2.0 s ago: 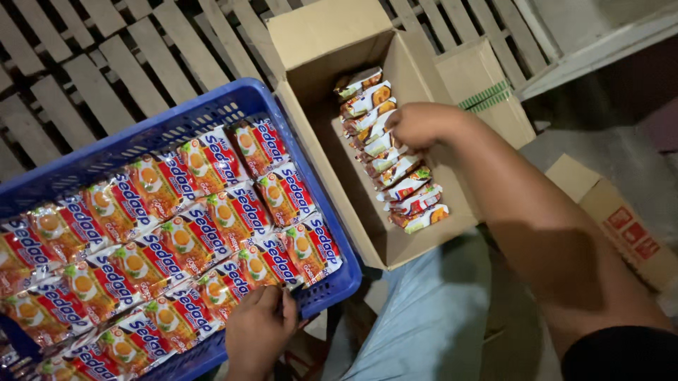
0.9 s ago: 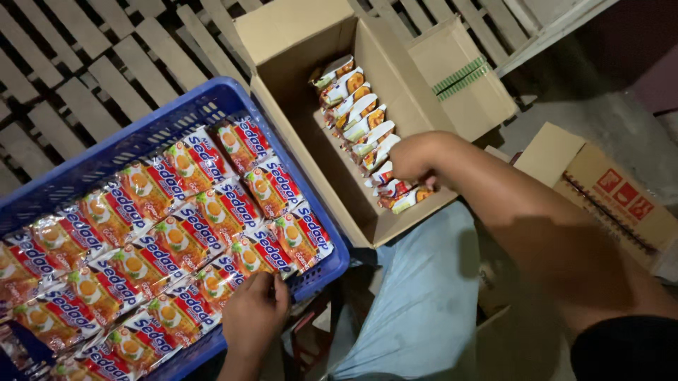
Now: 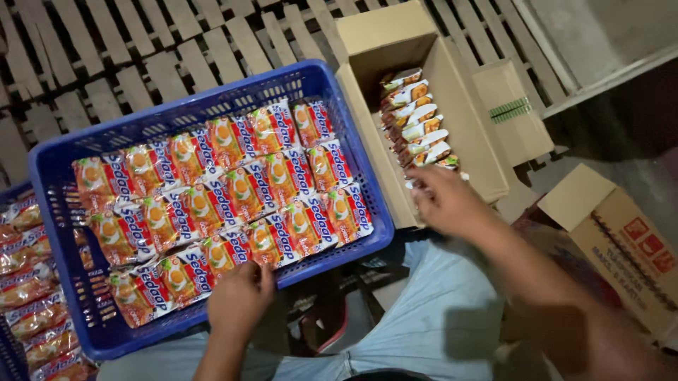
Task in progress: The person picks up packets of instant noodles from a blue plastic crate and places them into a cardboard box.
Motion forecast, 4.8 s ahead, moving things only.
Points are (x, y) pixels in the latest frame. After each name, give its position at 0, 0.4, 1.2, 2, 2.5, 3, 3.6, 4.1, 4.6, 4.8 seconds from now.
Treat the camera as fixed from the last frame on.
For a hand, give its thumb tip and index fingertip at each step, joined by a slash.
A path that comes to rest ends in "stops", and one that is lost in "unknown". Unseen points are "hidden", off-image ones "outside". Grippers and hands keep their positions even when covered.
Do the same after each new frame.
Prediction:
red and white Sedaap noodle packet: (347, 214) (347, 214) (345, 222) (422, 186) (466, 166) (430, 208) (416, 208) (405, 220) (405, 209) (416, 195)
left hand: (268, 266)/(257, 281) (264, 264)/(253, 277) (259, 259)/(253, 272) (257, 263)/(251, 276) (257, 265)/(253, 272) (252, 278)/(247, 279) (245, 288)/(240, 290) (253, 280)/(248, 280) (259, 274)/(254, 276) (258, 275)/(253, 276)
right hand: (416, 192)/(407, 172) (350, 189)/(341, 169) (356, 226)/(336, 203) (445, 199)/(465, 182) (485, 166)/(497, 154) (438, 194)/(427, 195) (430, 203)/(433, 213) (425, 216)/(418, 220) (433, 207)/(435, 216) (436, 191)/(438, 193)

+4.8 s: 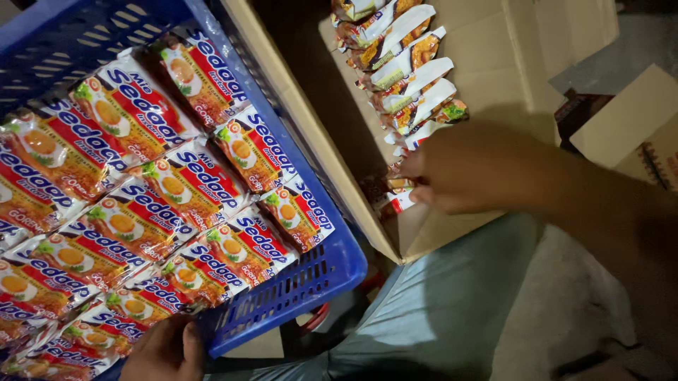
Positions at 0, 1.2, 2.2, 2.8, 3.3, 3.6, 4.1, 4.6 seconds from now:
red and white Sedaap noodle packet: (131, 110) (131, 110) (122, 114) (131, 218) (181, 284) (208, 251) (442, 177) (412, 179)
left hand: (192, 326)/(191, 317) (178, 336)/(185, 329) (173, 317)/(174, 315) (173, 317)/(172, 313) (172, 321)/(173, 316) (172, 320)/(173, 320) (177, 317)/(176, 321) (177, 310)/(175, 299)
right hand: (423, 195)/(426, 187) (210, 167)/(194, 133) (138, 125)/(131, 90) (201, 267)/(62, 107) (223, 324)/(215, 227) (262, 260)/(275, 216) (513, 171)/(514, 109) (441, 163)/(432, 125)

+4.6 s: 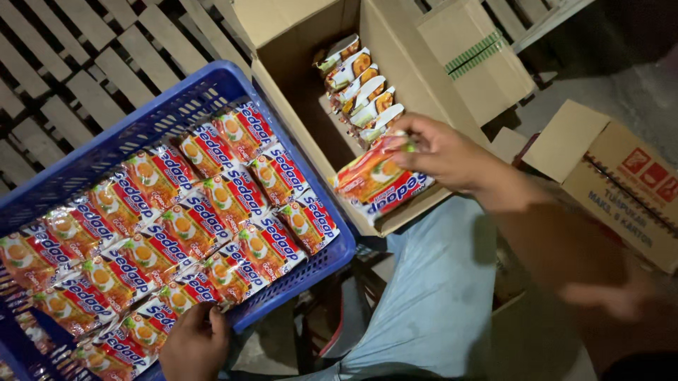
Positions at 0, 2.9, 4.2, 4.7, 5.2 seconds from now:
red and white Sedaap noodle packet: (383, 178) (378, 211) (388, 186) stops
left hand: (215, 311)/(213, 305) (218, 330)/(218, 330) (225, 302)/(222, 306) (202, 273)/(208, 280) (216, 192)/(212, 176)
right hand: (396, 160)/(390, 141) (389, 213)/(386, 213) (452, 125)/(449, 91) (458, 129)/(453, 101) (460, 125)/(454, 95)

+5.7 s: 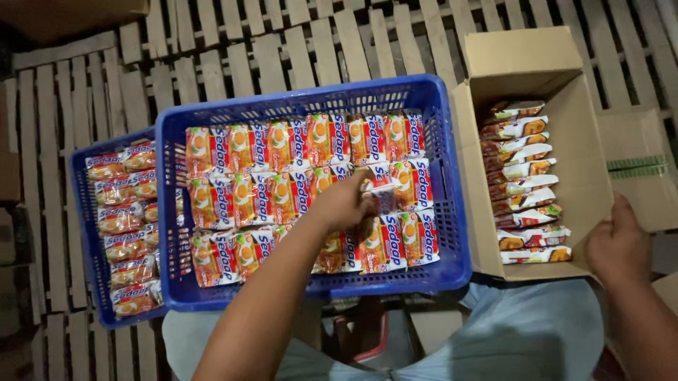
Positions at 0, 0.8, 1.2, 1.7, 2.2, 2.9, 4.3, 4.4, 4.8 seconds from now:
red and white Sedaap noodle packet: (376, 190) (392, 278) (433, 331) (455, 325) (539, 204) (481, 221) (513, 219) stops
left hand: (369, 204)/(373, 178) (368, 286)/(367, 270) (403, 328)/(405, 276) (422, 318)/(415, 263) (377, 265)/(373, 254) (371, 262)/(367, 258) (377, 270)/(377, 264) (369, 262)/(373, 264) (354, 229)/(352, 211)
right hand: (611, 227)/(606, 195) (506, 299)/(499, 278) (482, 354)/(481, 358) (519, 373)/(486, 338) (588, 237)/(571, 189) (510, 235)/(500, 239) (583, 216)/(629, 192) (576, 219)/(626, 195) (575, 229)/(622, 195)

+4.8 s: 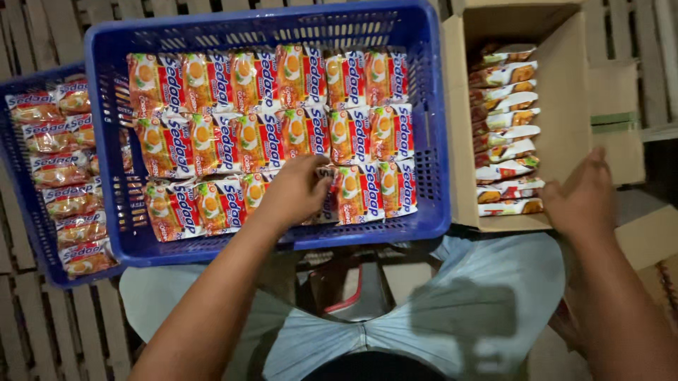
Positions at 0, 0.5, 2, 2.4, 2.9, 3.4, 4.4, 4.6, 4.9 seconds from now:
red and white Sedaap noodle packet: (359, 194) (358, 199) (408, 253) (487, 278) (563, 199) (472, 157) (454, 173) (466, 166) (489, 153)
left hand: (330, 180)/(329, 161) (361, 181)/(357, 173) (378, 221)/(375, 174) (381, 219)/(380, 196) (369, 218)/(357, 205) (359, 218)/(354, 212) (367, 218)/(359, 217) stops
right hand: (552, 182)/(602, 148) (551, 186)/(599, 149) (439, 262)/(428, 260) (508, 291)/(489, 278) (591, 228)/(576, 201) (488, 161)/(483, 153) (444, 183)/(442, 173) (443, 176)/(443, 160) (540, 146)/(561, 119)

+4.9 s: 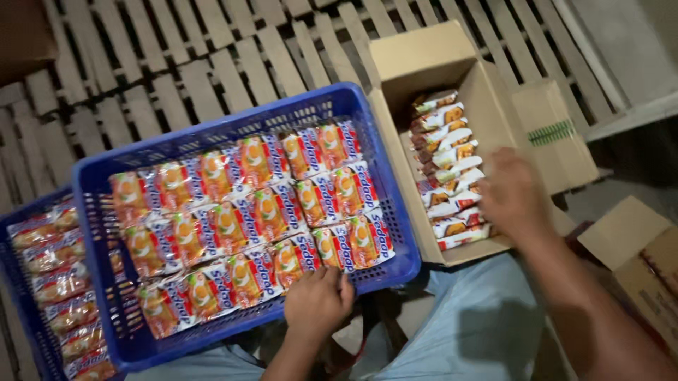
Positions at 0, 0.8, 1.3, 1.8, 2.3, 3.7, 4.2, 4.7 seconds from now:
red and white Sedaap noodle packet: (263, 160) (263, 160) (263, 160) (265, 163) (236, 162) (306, 261) (482, 247) (426, 172)
left hand: (345, 278)/(336, 283) (268, 246)/(274, 243) (242, 187)/(238, 184) (264, 170)/(244, 167) (223, 173)/(210, 168) (316, 296)/(274, 250) (350, 272)/(342, 267) (327, 274)/(320, 274)
right hand: (482, 183)/(491, 157) (507, 195)/(533, 176) (509, 196)/(526, 183) (505, 196)/(532, 184) (509, 195)/(532, 184) (372, 340)/(371, 322) (532, 284)/(513, 268) (458, 183)/(425, 165)

